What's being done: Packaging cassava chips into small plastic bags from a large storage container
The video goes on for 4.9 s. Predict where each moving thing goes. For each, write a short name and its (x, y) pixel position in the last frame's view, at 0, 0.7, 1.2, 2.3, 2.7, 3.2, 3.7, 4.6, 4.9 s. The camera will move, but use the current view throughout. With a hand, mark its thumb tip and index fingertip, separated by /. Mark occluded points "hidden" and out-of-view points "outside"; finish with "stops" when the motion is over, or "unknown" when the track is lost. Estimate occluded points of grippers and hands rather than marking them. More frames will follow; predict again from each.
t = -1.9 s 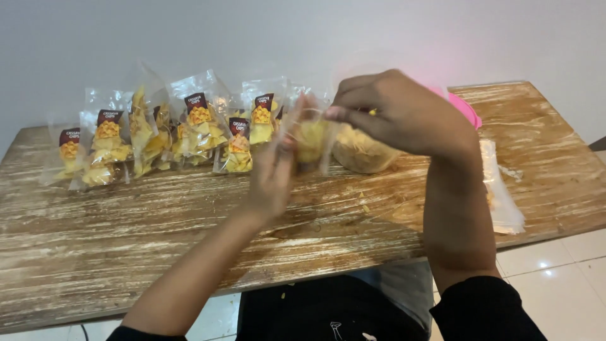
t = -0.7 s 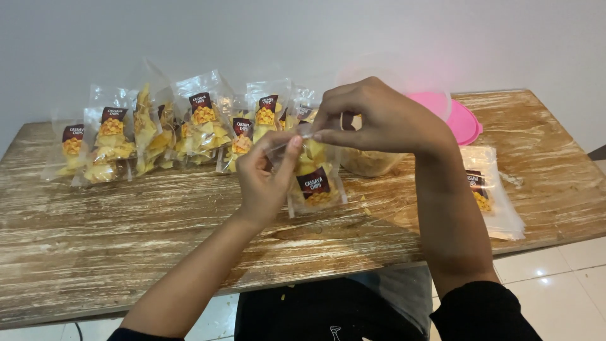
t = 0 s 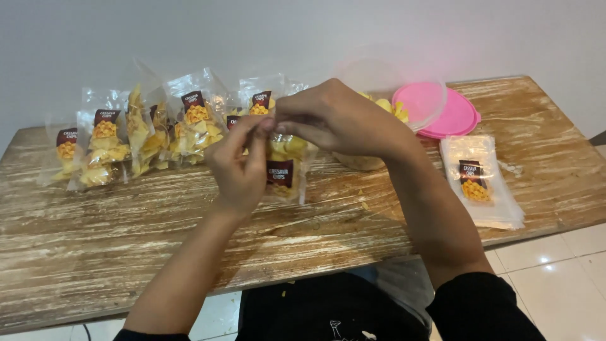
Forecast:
clear cassava chips bag: (284, 163) (285, 103) (297, 106) stops
clear cassava chips bag: (474, 181) (474, 181) (474, 181) (480, 178) (486, 177) (379, 180) (311, 161) (316, 146) (377, 177)
left hand: (265, 123)/(276, 127) (303, 137)/(285, 91) (322, 122)/(293, 96) (480, 240)/(478, 200) (483, 220)/(480, 198) (407, 198)/(398, 198) (310, 159)/(317, 166) (348, 189)/(341, 189) (349, 181)/(346, 126)
right hand: (285, 131)/(270, 124) (313, 62)/(313, 71) (338, 60)/(334, 30) (475, 162)/(479, 137) (504, 158)/(508, 151) (405, 224)/(405, 195) (315, 162)/(311, 147) (331, 165)/(326, 155) (405, 183)/(400, 180)

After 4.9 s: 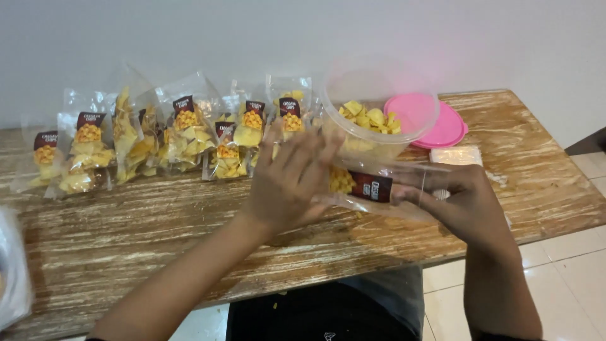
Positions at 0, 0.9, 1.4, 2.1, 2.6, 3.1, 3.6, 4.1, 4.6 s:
clear cassava chips bag: (371, 187) (349, 219) (349, 207) (349, 210) (347, 211) (334, 208) (330, 210) (332, 217) (343, 204)
yellow cassava chip: hidden hidden hidden hidden hidden (386, 87) (371, 169) (320, 243) (334, 236)
left hand: (342, 190)/(341, 136) (353, 195)/(382, 203) (352, 153)/(386, 168) (339, 158)/(386, 177) (336, 159)/(388, 182) (328, 166)/(377, 190) (329, 180)/(377, 196) (324, 183)/(383, 202) (331, 148)/(392, 174)
right hand: (398, 193)/(392, 190) (392, 122)/(382, 126) (374, 148)/(372, 140) (378, 137)/(360, 136) (388, 147)/(369, 145) (383, 95)/(379, 93) (373, 173)/(367, 164) (377, 153)/(366, 154) (353, 157)/(330, 120)

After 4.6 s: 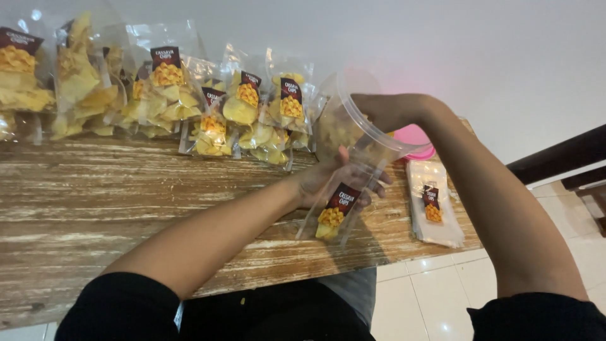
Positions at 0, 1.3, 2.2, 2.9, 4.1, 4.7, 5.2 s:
clear cassava chips bag: (341, 200) (338, 196) (337, 193) (340, 197) (336, 191) (338, 191) (349, 191)
yellow cassava chip: hidden (392, 118) (397, 97) (384, 139) hidden hidden hidden
left hand: (341, 141)/(389, 177) (339, 136)/(384, 172) (340, 146)/(383, 175) (343, 154)/(392, 176) (347, 127)/(386, 162) (344, 143)/(380, 171) (343, 143)/(390, 172)
right hand: (353, 154)/(330, 111) (394, 133)/(377, 109) (399, 110)/(408, 87) (384, 150)/(398, 136) (381, 140)/(364, 131) (377, 134)/(358, 141) (372, 105)/(377, 94)

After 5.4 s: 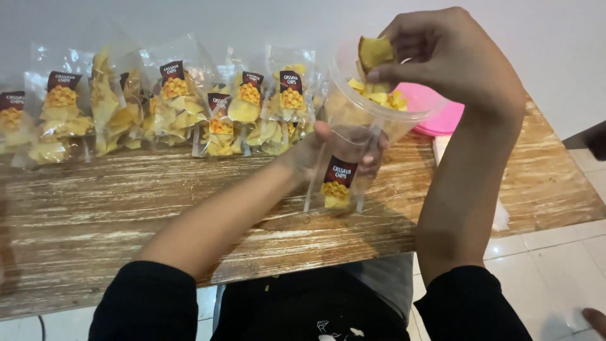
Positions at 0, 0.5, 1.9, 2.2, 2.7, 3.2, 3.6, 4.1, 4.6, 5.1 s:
yellow cassava chip: (376, 54) (354, 96) (347, 148) (346, 145) (347, 145) (346, 143) (347, 160) (344, 158) (348, 162) hidden
yellow cassava chip: hidden hidden hidden hidden hidden hidden (395, 91) (386, 94) (376, 108) (366, 123)
left hand: (324, 125)/(384, 148) (322, 116)/(383, 124) (336, 129)/(381, 155) (339, 129)/(380, 135) (339, 126)/(383, 132) (337, 127)/(382, 148) (322, 143)/(391, 156) (325, 128)/(389, 145) (325, 136)/(391, 147) (336, 149)/(383, 165)
right hand: (369, 81)/(379, 68) (361, 112)/(354, 78) (375, 99)/(367, 89) (371, 120)/(359, 116) (371, 123)/(352, 123) (383, 108)/(374, 110) (399, 99)/(384, 101) (397, 94)/(385, 93) (379, 110)/(370, 105) (369, 129)/(361, 125)

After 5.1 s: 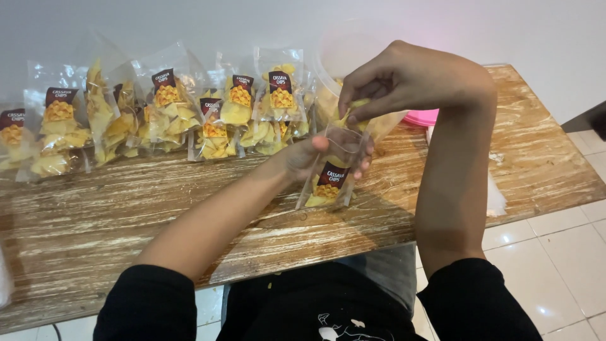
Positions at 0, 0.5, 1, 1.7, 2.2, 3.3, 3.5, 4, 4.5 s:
clear cassava chips bag: (332, 171) (333, 171) (332, 170) (304, 188) (295, 188) (292, 187) (291, 188) (289, 195) (279, 201)
yellow cassava chip: (351, 116) (343, 134) (338, 153) hidden hidden hidden hidden hidden hidden
yellow cassava chip: hidden hidden hidden hidden hidden hidden hidden (348, 77) (286, 150)
left hand: (322, 143)/(372, 156) (323, 141)/(376, 139) (311, 124)/(381, 138) (284, 132)/(329, 137) (286, 140)/(326, 157) (246, 135)/(328, 160) (253, 134)/(331, 161) (268, 152)/(327, 178) (259, 168)/(327, 187)
right hand: (354, 121)/(347, 118) (361, 121)/(347, 123) (349, 135)/(317, 129) (299, 150)/(287, 119) (355, 112)/(345, 104) (350, 119)/(343, 114) (352, 102)/(343, 93) (360, 83)/(354, 74) (304, 154)/(290, 143)

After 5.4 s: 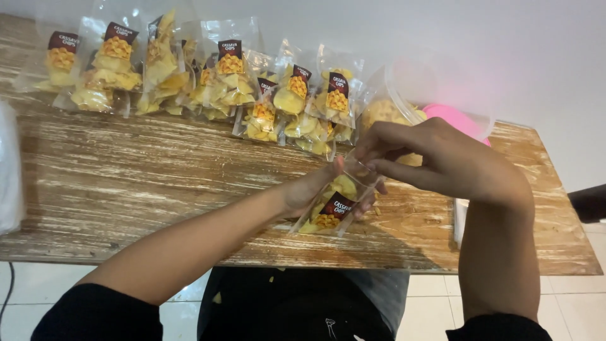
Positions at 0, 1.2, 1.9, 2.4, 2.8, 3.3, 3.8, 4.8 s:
clear cassava chips bag: (336, 201) (333, 195) (328, 196) (324, 195) (332, 175) (315, 70) (334, 89) (334, 89)
left hand: (341, 162)/(386, 181) (359, 161)/(360, 160) (349, 154)/(348, 155) (343, 150)/(349, 153) (351, 146)/(349, 139) (314, 32)/(305, 49) (366, 42)/(371, 38) (471, 209)/(505, 181)
right hand: (371, 168)/(357, 165) (353, 166)/(358, 172) (355, 170)/(364, 179) (351, 165)/(338, 160) (363, 148)/(350, 143) (428, 138)/(447, 91) (429, 178)/(424, 158) (480, 223)/(516, 215)

